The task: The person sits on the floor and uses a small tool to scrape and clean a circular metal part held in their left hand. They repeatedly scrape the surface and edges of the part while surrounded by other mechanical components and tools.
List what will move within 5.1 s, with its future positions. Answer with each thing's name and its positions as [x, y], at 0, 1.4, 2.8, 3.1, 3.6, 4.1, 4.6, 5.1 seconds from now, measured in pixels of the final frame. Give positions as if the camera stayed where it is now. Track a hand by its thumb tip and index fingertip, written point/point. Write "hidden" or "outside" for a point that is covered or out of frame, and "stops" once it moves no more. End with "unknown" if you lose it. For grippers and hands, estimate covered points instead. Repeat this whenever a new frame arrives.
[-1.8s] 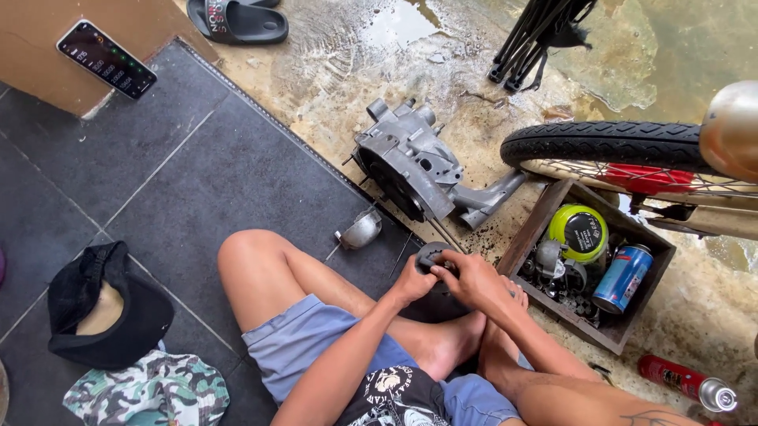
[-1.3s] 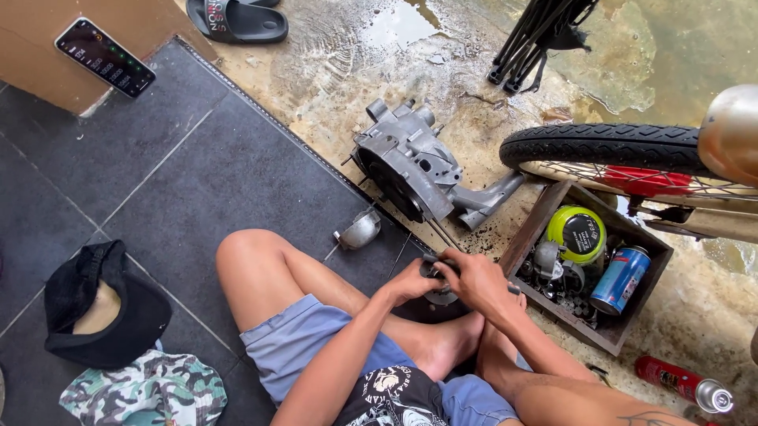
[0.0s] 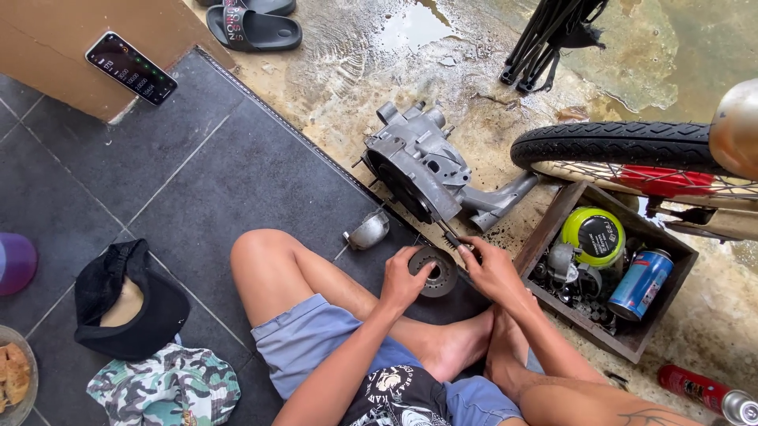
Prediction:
small dark scraping tool: [462, 246] [453, 280] hidden hidden [458, 258] [457, 264] [440, 268] [447, 266]
left hand: [432, 262]/[427, 248] [453, 294]/[444, 239] [441, 300]/[428, 243] [441, 300]/[427, 244] [442, 299]/[428, 245] [429, 298]/[424, 245] [429, 292]/[420, 245] [417, 271]/[403, 258]
right hand: [463, 248]/[459, 239] [458, 281]/[469, 288] [457, 262]/[459, 271] [456, 262]/[460, 271] [457, 257]/[470, 265] [472, 272]/[468, 271] [459, 284]/[453, 286] [455, 274]/[456, 287]

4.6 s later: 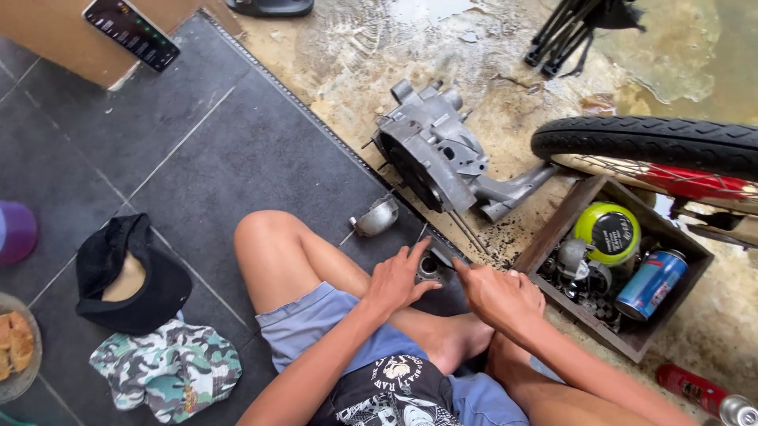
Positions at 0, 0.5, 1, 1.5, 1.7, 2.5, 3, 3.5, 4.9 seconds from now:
left hand: [436, 285]/[430, 238] [425, 264]/[411, 249] [427, 265]/[419, 251] [440, 272]/[424, 249] [439, 271]/[425, 247] [437, 268]/[428, 249] [441, 271]/[428, 250] stops
right hand: [469, 280]/[462, 282] [464, 269]/[464, 281] [467, 269]/[471, 281] [470, 262]/[474, 274] [463, 260]/[465, 272] [454, 265]/[458, 275] [458, 266]/[462, 278] [452, 263]/[457, 274] [459, 264]/[467, 276]

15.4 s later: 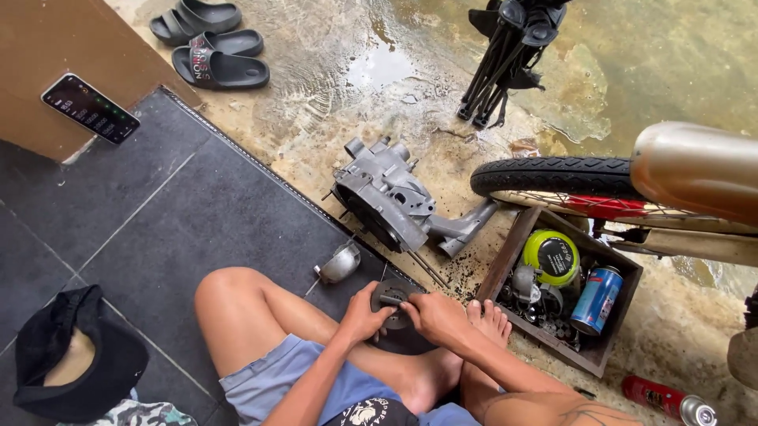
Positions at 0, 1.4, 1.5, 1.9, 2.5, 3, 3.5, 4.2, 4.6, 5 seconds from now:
right hand: [404, 304]/[415, 313] [402, 300]/[414, 312] [404, 300]/[415, 313] [400, 299]/[410, 309] [406, 300]/[419, 310] [402, 302]/[414, 310] [398, 303]/[408, 307] [409, 300]/[411, 292] [408, 300]/[403, 291] [414, 296]/[409, 289]

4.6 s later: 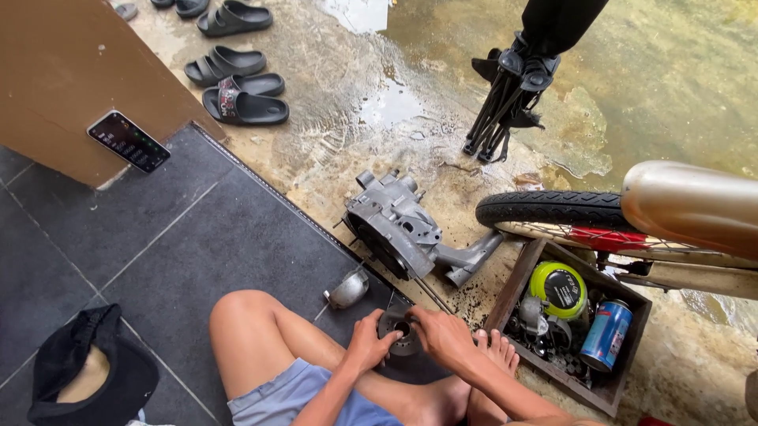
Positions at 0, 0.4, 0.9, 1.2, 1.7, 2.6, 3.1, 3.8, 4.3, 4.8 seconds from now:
small dark scraping tool: [403, 318] [407, 314] [399, 326] [403, 318] [405, 323] [401, 341] stops
left hand: [400, 331]/[395, 325] [389, 332]/[393, 319] [384, 324]/[393, 312] stops
right hand: [414, 324]/[410, 316] [421, 321]/[416, 313] [417, 326]/[409, 323] [417, 322]/[410, 315] [416, 326]/[412, 319] [420, 340]/[411, 339] stops

